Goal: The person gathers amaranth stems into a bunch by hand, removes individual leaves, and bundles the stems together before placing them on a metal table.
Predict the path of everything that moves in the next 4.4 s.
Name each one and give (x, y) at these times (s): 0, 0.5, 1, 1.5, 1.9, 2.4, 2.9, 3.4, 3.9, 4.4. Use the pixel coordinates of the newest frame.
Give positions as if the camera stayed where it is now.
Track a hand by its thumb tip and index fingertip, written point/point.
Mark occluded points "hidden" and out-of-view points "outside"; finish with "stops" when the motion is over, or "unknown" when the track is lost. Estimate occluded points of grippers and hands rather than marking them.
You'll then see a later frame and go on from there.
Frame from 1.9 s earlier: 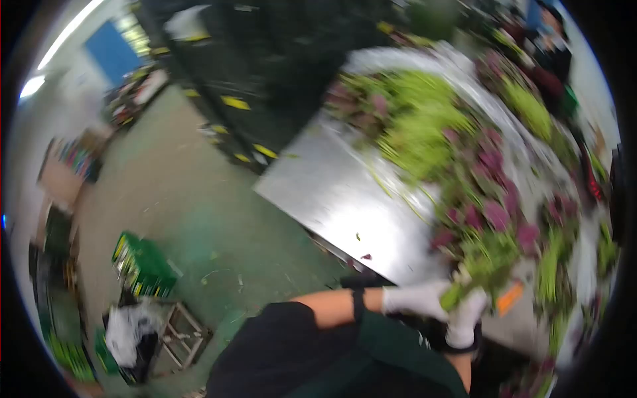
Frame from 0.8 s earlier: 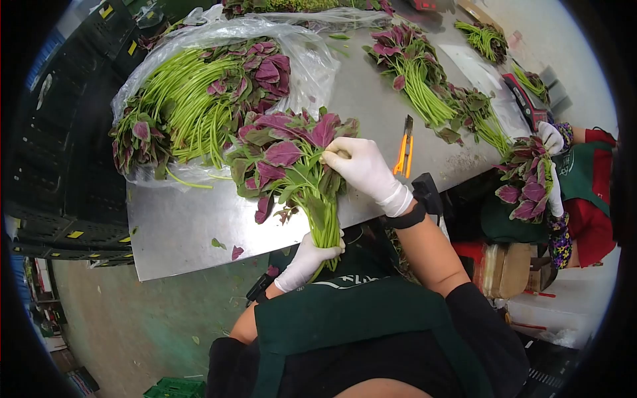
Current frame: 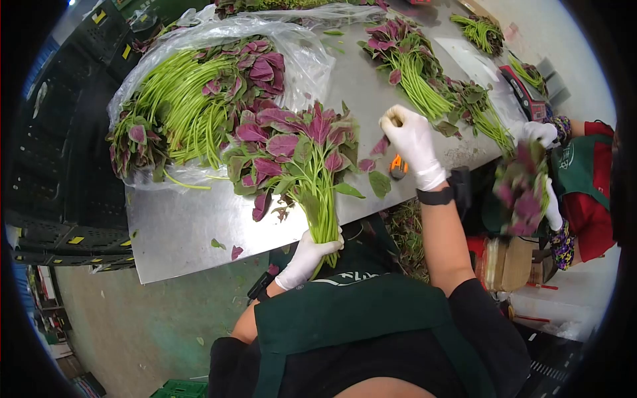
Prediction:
bunch of red amaranth: (302, 171) (303, 170) (301, 171) (300, 172) (298, 166) (302, 171) (308, 172) (308, 170) (303, 166) (291, 183)
left hand: (341, 245)/(339, 231) (343, 244)/(340, 230) (343, 246)/(341, 233) (337, 249)/(340, 228) (322, 251)/(333, 224) (319, 245)/(336, 216) (311, 245)/(328, 215) (305, 243)/(320, 221) (316, 242)/(331, 220) (323, 264)/(336, 250)
right hand: (385, 123)/(386, 121) (335, 197)/(326, 170) (333, 198)/(334, 187) (333, 170)/(327, 158) (347, 185)/(341, 186) (327, 218)/(334, 211) (358, 194)/(366, 193) (321, 206)/(319, 207) (320, 189)/(321, 185) (312, 220)/(286, 207)

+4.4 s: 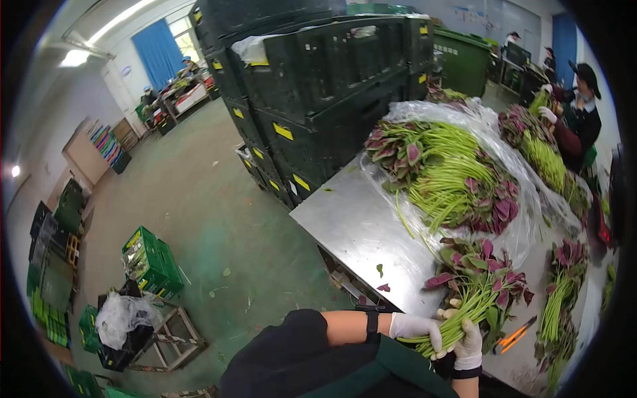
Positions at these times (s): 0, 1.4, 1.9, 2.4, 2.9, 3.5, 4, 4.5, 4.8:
bunch of red amaranth: (478, 294) hidden hidden hidden (484, 291) (489, 289) (423, 243) (294, 250) (320, 236)

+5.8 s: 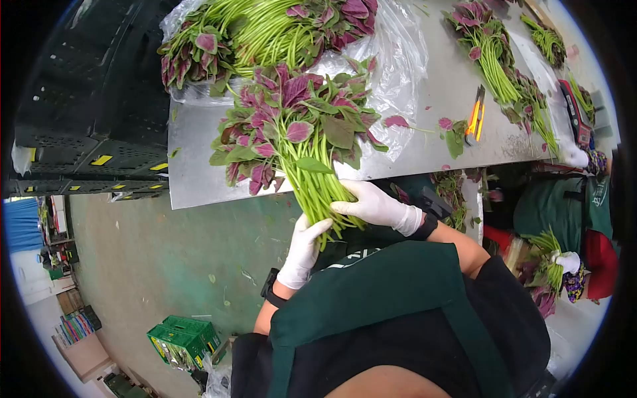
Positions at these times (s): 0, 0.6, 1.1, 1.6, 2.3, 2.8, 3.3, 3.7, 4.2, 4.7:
bunch of red amaranth: (299, 144) (310, 146) (309, 144) (310, 111) (234, 99) (162, 290) (164, 318) (178, 306) (200, 306) (178, 300)
smaller bunch of red amaranth: hidden hidden hidden (380, 110) (331, 42) (202, 224) (176, 229) (190, 213) (213, 197) (218, 253)
left hand: (330, 221)/(330, 200) (333, 213)/(334, 205) (338, 214)/(340, 206) (337, 174)/(335, 168) (334, 189)/(330, 170) (201, 308)/(200, 282) (187, 340)/(183, 329) (200, 336)/(202, 326) (218, 351)/(221, 343) (209, 357)/(203, 340)
right hand: (334, 208)/(329, 194) (340, 199)/(331, 183) (348, 196)/(345, 192) (383, 155)/(377, 156) (360, 158)/(347, 155) (247, 246)/(246, 244) (212, 222)/(227, 216) (214, 182)/(229, 170) (238, 157)/(249, 141) (261, 223)/(261, 211)

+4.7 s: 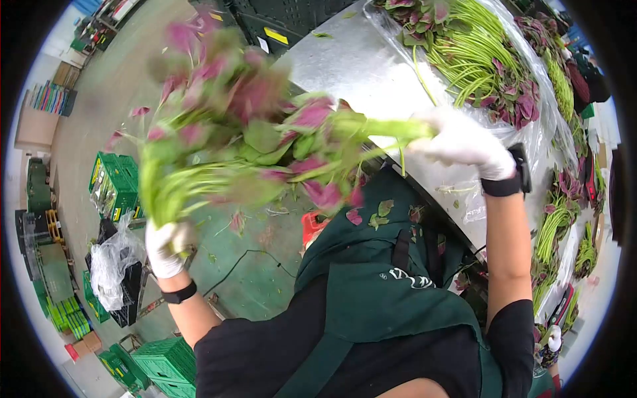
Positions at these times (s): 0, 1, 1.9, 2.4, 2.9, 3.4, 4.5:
bunch of red amaranth: (204, 139) (266, 156) (296, 151) (545, 141) (481, 276) (551, 336) (492, 170)
smaller bunch of red amaranth: (323, 139) (398, 141) (546, 196) (569, 229) (516, 306) (552, 361) (521, 203)
left hand: (171, 228)/(182, 203) (230, 197)/(236, 193) (250, 166)/(244, 164) (513, 199)/(506, 197) (447, 315)/(442, 305) (541, 325)/(537, 316) (472, 217)/(473, 219)
right hand: (411, 158)/(409, 150) (451, 181)/(446, 180) (568, 227)/(555, 226) (550, 251)/(540, 245) (505, 360)/(506, 355) outside/(516, 396) (496, 232)/(489, 226)

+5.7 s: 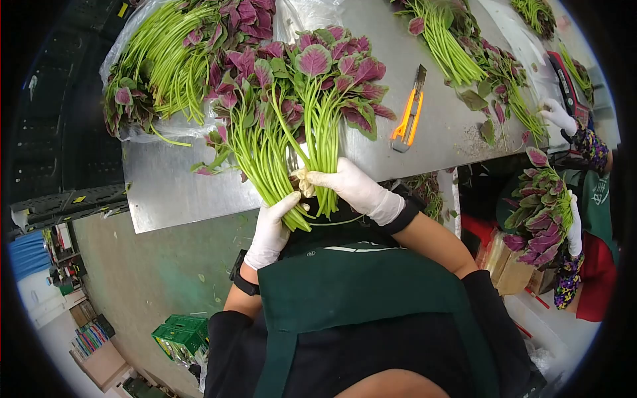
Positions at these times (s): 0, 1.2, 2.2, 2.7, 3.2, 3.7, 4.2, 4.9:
bunch of red amaranth: (257, 129) (293, 116) (282, 123) (286, 121) (291, 119) (295, 112) (294, 118) (294, 121)
left hand: (296, 195)/(297, 178) (308, 213)/(311, 191) stops
right hand: (306, 175)/(299, 175) (343, 102)/(358, 107) (291, 75)/(305, 75) (327, 74)/(331, 73) (419, 41)/(407, 42) (372, 102)/(383, 73) (350, 113)/(347, 115) (387, 46)/(371, 44)

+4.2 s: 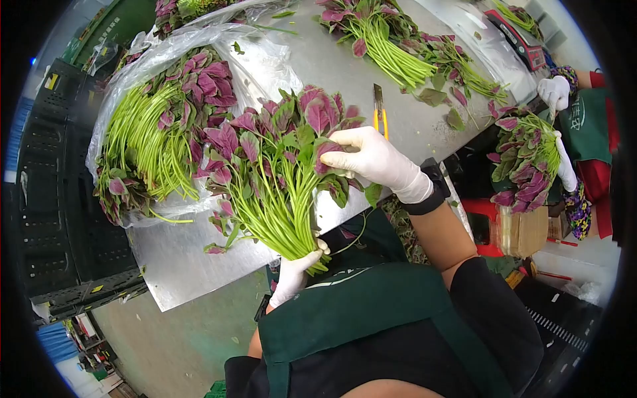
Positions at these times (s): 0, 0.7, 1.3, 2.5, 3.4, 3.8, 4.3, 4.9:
right hand: (324, 160)/(323, 161) (336, 91)/(323, 93) (330, 196)/(336, 189) (348, 156)/(351, 149) (347, 146)/(339, 147) (376, 113)/(365, 116) (365, 138)/(360, 122) (354, 137)/(352, 128)

